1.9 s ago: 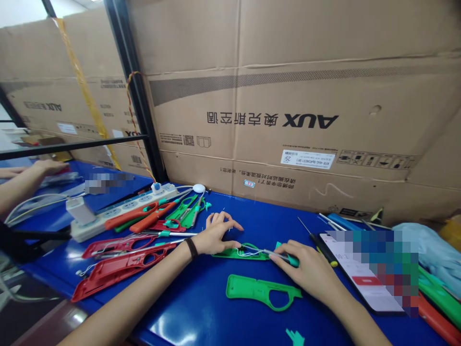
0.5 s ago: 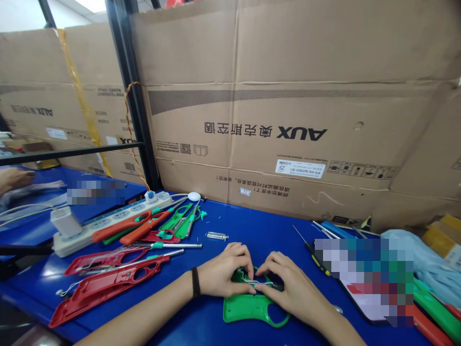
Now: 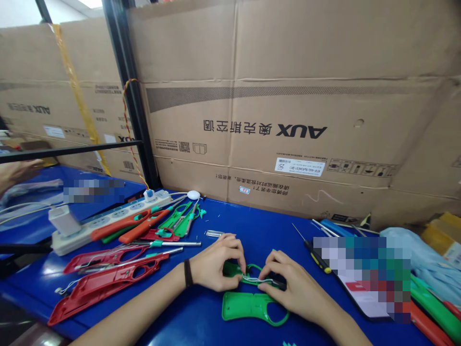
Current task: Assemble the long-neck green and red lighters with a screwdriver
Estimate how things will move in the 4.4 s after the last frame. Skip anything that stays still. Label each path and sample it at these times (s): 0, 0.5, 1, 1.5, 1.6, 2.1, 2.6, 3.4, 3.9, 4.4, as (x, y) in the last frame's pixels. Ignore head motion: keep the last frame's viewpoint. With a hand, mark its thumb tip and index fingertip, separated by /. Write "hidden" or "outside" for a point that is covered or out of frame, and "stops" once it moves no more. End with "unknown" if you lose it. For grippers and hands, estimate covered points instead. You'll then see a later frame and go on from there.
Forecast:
small clear lighter fuel tank: (215, 234) (215, 234) (215, 234) (217, 235) (217, 235) (237, 244) (242, 259) stops
left hand: (238, 279)/(244, 277) (238, 276)/(245, 276) (243, 269)/(249, 272) (231, 239)/(234, 241) (224, 236)/(226, 235) (239, 246)/(244, 243) (247, 259)/(253, 256) stops
right hand: (261, 286)/(262, 284) (262, 285)/(261, 283) (257, 277)/(256, 276) (260, 272)/(260, 278) (260, 271)/(260, 279) (256, 273)/(257, 280) (257, 269)/(258, 275) stops

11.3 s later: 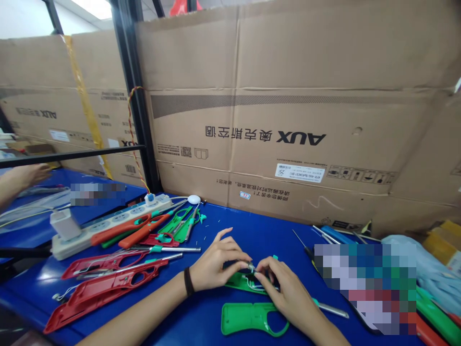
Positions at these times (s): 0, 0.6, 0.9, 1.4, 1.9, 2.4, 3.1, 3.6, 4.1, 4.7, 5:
small clear lighter fuel tank: (244, 264) (245, 268) (245, 268) (239, 269) (234, 280) (236, 284) (238, 282) (236, 283) (238, 283) (239, 280) (239, 278)
left hand: (247, 265)/(253, 263) (249, 267)/(255, 267) (250, 269)/(256, 268) (246, 278)/(251, 270) (236, 288)/(241, 284) (243, 290)/(240, 285) (245, 288)/(239, 283) (233, 285)/(233, 279) (243, 293)/(243, 284) (245, 285)/(244, 283) (245, 284)/(244, 282)
right hand: (258, 273)/(258, 277) (260, 272)/(260, 280) (261, 273)/(259, 280) (258, 275)/(257, 282) (256, 283)/(257, 285) (255, 285)/(257, 288) (255, 286)/(256, 285) (258, 288)/(257, 290) (258, 290)/(258, 291) (255, 292)/(258, 288) (255, 293)/(258, 289)

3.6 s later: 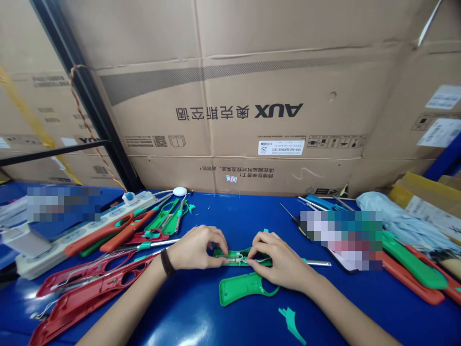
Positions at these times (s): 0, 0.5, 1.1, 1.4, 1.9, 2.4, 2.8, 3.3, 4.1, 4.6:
left hand: (227, 263)/(228, 258) (238, 268)/(237, 260) (239, 260)/(238, 259) (239, 259)/(238, 258) (239, 258)/(239, 256) (238, 260)/(238, 257) (235, 261)/(236, 260) (234, 260)/(234, 259) (239, 259)/(238, 257) (241, 263)/(239, 258)
right hand: (251, 260)/(250, 262) (252, 262)/(251, 263) (249, 265)/(251, 260) (249, 265)/(251, 261) (249, 264)/(251, 259) (249, 265)/(250, 260) (248, 264)/(250, 260) (247, 263)/(249, 258) (249, 267)/(242, 244) (250, 265)/(244, 251)

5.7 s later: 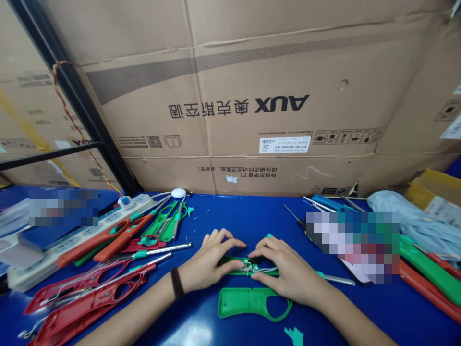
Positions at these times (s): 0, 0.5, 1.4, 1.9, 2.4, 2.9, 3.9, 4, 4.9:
green lighter body half with wires and metal nozzle: (255, 268) (256, 269) (268, 267) (261, 262) (261, 262) (263, 264) (261, 260) (261, 263) (261, 264)
left hand: (242, 264)/(246, 250) (225, 277)/(226, 266) (274, 292)/(264, 276) (257, 273)/(256, 260) (260, 277)/(261, 264) (262, 271)/(261, 270) (255, 268)/(262, 271) stops
right hand: (253, 278)/(248, 262) (254, 276)/(249, 262) (275, 233)/(274, 236) (270, 272)/(272, 263) (272, 270)/(271, 265) (269, 271)/(267, 270) (272, 267)/(266, 269) stops

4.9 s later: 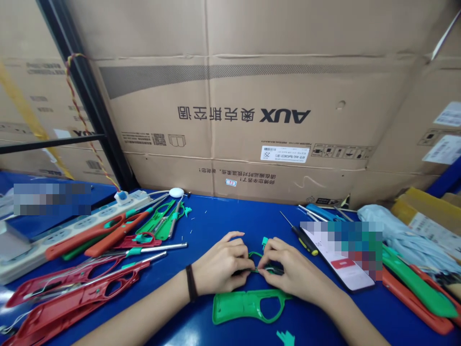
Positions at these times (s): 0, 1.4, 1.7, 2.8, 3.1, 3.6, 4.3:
right hand: (264, 269)/(260, 273) (268, 268)/(265, 271) (267, 270)/(264, 273) (280, 274)/(282, 271) (278, 273)/(278, 266) (276, 263)/(270, 266) (277, 264)/(272, 274)

